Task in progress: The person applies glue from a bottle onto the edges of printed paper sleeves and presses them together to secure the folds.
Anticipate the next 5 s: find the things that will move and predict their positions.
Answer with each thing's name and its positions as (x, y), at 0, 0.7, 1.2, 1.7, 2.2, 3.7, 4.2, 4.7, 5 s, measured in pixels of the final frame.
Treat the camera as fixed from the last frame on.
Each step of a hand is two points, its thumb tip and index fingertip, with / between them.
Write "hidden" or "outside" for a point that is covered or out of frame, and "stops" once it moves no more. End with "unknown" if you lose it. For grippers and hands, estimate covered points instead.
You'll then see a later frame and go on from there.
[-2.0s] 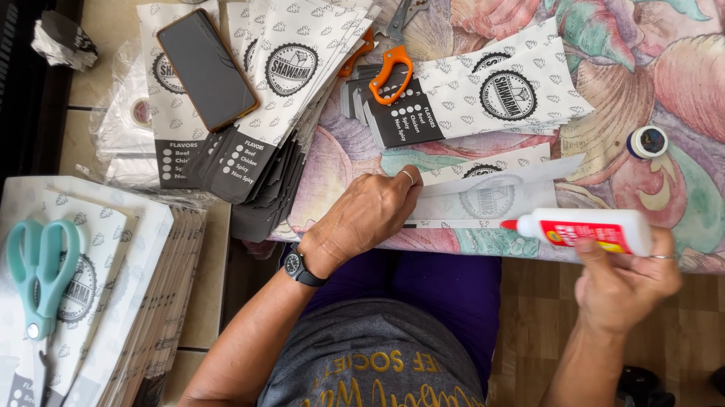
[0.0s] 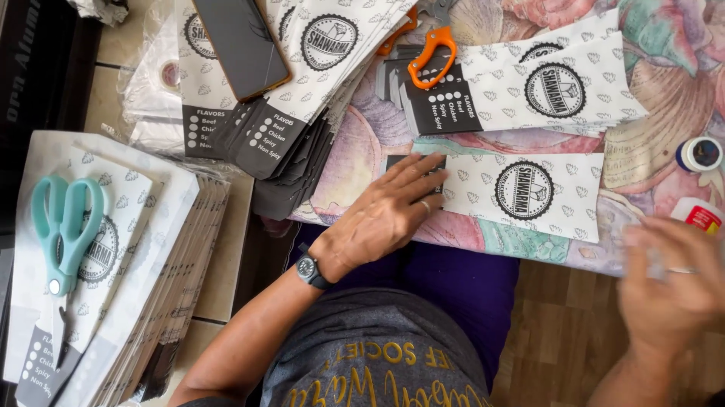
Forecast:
left hand: (435, 205)/(437, 197) (407, 204)/(420, 195) (408, 203)/(421, 197) (415, 208)/(435, 196) (423, 222)/(443, 200) (405, 189)/(392, 171) (407, 196)/(392, 153) (401, 202)/(389, 155) (465, 239)/(471, 180)
right hand: (615, 227)/(607, 234) (558, 225)/(552, 227) (562, 223)/(554, 229) (562, 224)/(553, 227) (504, 224)/(529, 224) (501, 222)/(536, 154) (536, 209)/(571, 152) (511, 272)/(556, 212) (587, 245)/(629, 213)

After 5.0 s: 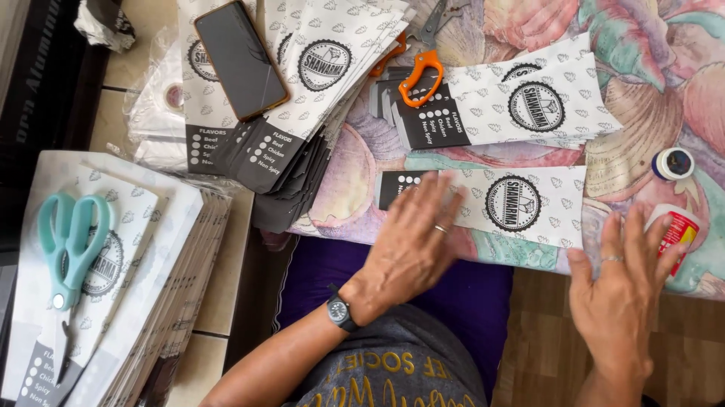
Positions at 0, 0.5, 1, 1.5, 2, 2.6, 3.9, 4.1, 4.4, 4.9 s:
white glue bottle with red nozzle: (676, 234) (676, 234) (676, 234) (676, 234) (676, 234) (676, 234) (676, 234) (676, 234) (676, 234) (694, 261)
printed shawarma paper sleeve: (487, 200) (437, 262) (429, 271) (427, 275) (407, 92) (318, 108) (312, 96) stops
printed shawarma paper sleeve: (511, 111) (511, 111) (511, 111) (511, 111) (511, 111) (511, 111) (514, 120) (506, 163) (485, 205) (489, 200)
left hand: (457, 248)/(460, 190) (423, 263)/(422, 221) (432, 257)/(447, 240) (415, 262)/(418, 249) (304, 171)/(325, 140) (334, 150)/(318, 119) (371, 157)/(317, 98) (414, 189)/(404, 160) (440, 225)/(438, 210) (436, 208)/(425, 211)
right hand: (572, 250)/(609, 218) (517, 164)/(522, 116) (513, 147)/(510, 126) (513, 148)/(514, 127) (516, 152)/(515, 130) (514, 149)/(514, 126) (523, 149)/(510, 137) (509, 186)/(500, 182) (553, 228)/(556, 212) (674, 261)/(712, 244)

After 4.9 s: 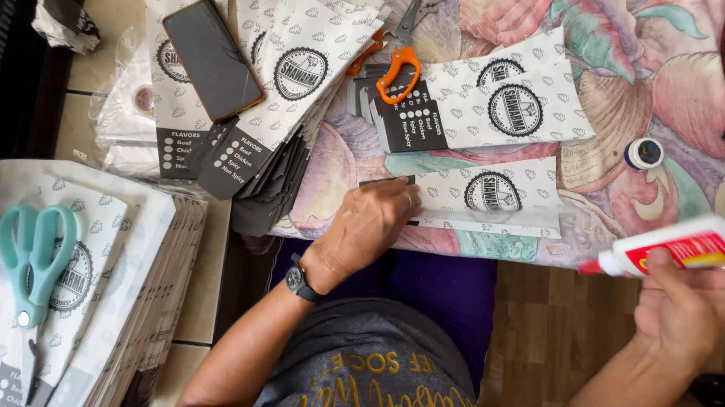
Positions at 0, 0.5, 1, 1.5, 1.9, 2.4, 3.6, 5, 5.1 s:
white glue bottle with red nozzle: (668, 250) (618, 251) (566, 240) (419, 224) (643, 215) (636, 214) stops
printed shawarma paper sleeve: (469, 197) (473, 198) (470, 198) (475, 193) (465, 198) (467, 199) (445, 204) (297, 90) (300, 88)
printed shawarma paper sleeve: (488, 115) (488, 115) (488, 115) (488, 115) (488, 115) (488, 115) (482, 98) (488, 88) (487, 85)
left hand: (418, 206)/(406, 210) (418, 192)/(401, 196) (418, 188)/(401, 193) (415, 180)/(403, 189) (417, 227)/(434, 198) (427, 249)/(439, 213) (420, 251)/(421, 212) (314, 139)/(292, 105) (295, 149)/(294, 105)
right hand: (650, 250)/(685, 232) (603, 254)/(649, 259) (556, 241)/(593, 235) (414, 235)/(442, 214) (659, 208)/(663, 207) (440, 266)/(459, 216) (527, 8)/outside (457, 139)/(449, 109) (461, 138)/(451, 106)

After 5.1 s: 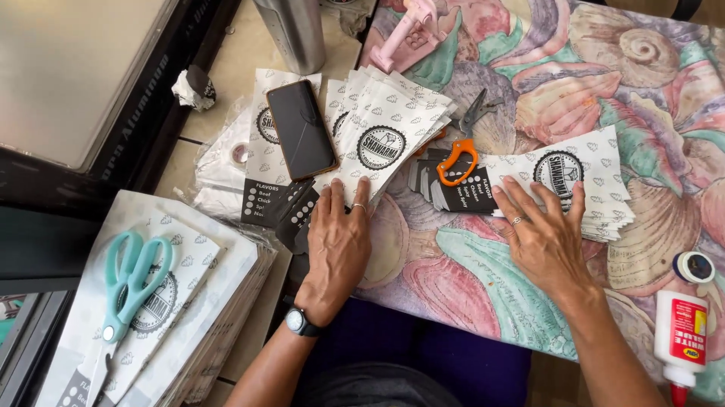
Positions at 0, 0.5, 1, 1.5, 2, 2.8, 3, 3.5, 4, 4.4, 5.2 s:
white glue bottle with red nozzle: (681, 337) (681, 337) (681, 337) (681, 337) (681, 337) (681, 337) (686, 330) (663, 321) (686, 321) (544, 286) (692, 309)
printed shawarma paper sleeve: (532, 182) (513, 179) (511, 188) (514, 191) (500, 195) (508, 249) (508, 249) (512, 255) (515, 251) (516, 248) (508, 250)
left hand: (354, 215)/(360, 178) (378, 212)/(358, 171) (381, 214)/(384, 200) (423, 225)/(439, 204) (429, 201)/(432, 215) (438, 260)/(445, 249) (443, 263)/(446, 250) (441, 240)/(436, 242) (441, 236)/(429, 243) (436, 231)/(428, 237) (445, 272)/(453, 249)
right hand: (503, 224)/(497, 195) (472, 214)/(475, 183) (495, 210)/(489, 201) (492, 207)/(490, 197) (501, 204)/(492, 210) (654, 303)/(680, 281) (670, 322)/(712, 320) (650, 326)/(705, 328) (674, 318)/(724, 337) (542, 289)/(579, 288) (723, 303)/(713, 310)

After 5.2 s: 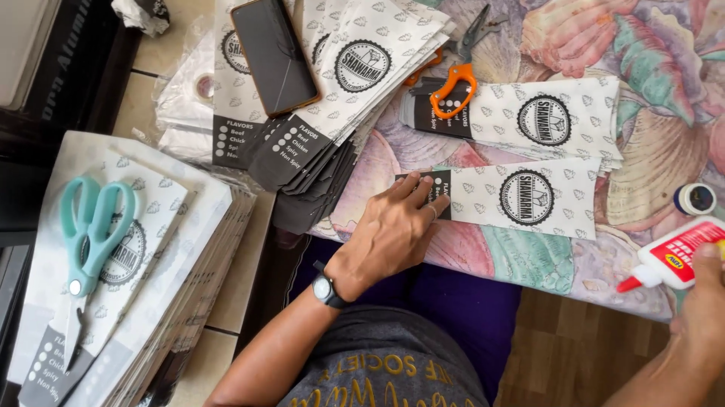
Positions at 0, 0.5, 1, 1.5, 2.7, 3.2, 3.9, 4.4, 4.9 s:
printed shawarma paper sleeve: (502, 198) (502, 197) (502, 196) (505, 199) (487, 212) (482, 211) (479, 246) (354, 109) (339, 85)
printed shawarma paper sleeve: (518, 119) (518, 119) (518, 119) (518, 119) (518, 119) (518, 119) (515, 119) (514, 204) (504, 234)
left hand: (435, 223)/(444, 199) (448, 237)/(454, 206) (447, 236)/(453, 206) (459, 212)/(456, 196) (472, 222)/(476, 179) (415, 211)/(401, 161) (447, 264)/(474, 227) (327, 127)/(304, 102) (363, 138)/(324, 109)
right hand: (713, 246)/(701, 252) (500, 249)/(515, 216) (511, 244)/(518, 211) (512, 220)/(523, 195) (521, 244)/(562, 186) (458, 268)/(504, 183) (531, 164)/(539, 116) (529, 232)/(518, 212) (495, 274)/(501, 243)

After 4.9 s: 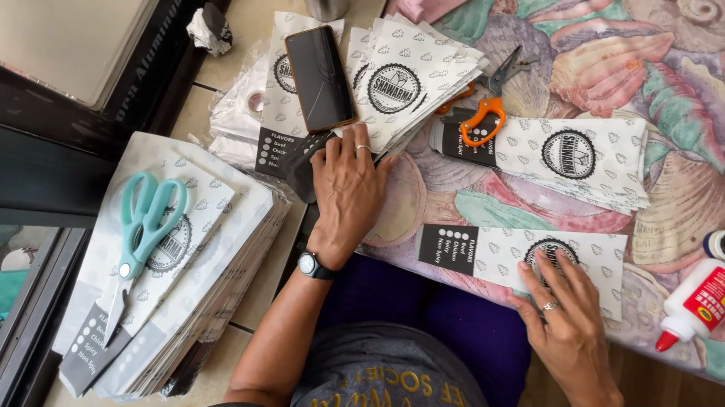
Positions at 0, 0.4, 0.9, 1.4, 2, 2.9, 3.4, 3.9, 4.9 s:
white glue bottle with red nozzle: (697, 301) (697, 301) (698, 301) outside (705, 352) (547, 276) (709, 299) (719, 306) (719, 306)
printed shawarma paper sleeve: (524, 259) (521, 257) (527, 254) (530, 251) (532, 251) (540, 243) (527, 249) (532, 246) (507, 269)
left hand: (395, 155)/(362, 127) (405, 168)/(353, 128) (481, 267)/(482, 248) (475, 253)/(475, 252) (481, 233)/(465, 235) (478, 226)/(474, 234) (487, 260)/(487, 242) (443, 250)/(466, 230) (474, 285)/(485, 283)
right hand: (513, 297)/(521, 267) (502, 306)/(534, 261) (679, 305)/(710, 299) (722, 373)/outside (686, 343)/outside (541, 290)/(568, 286) (710, 313)/outside (565, 318)/(610, 283) (609, 237)/(646, 218)

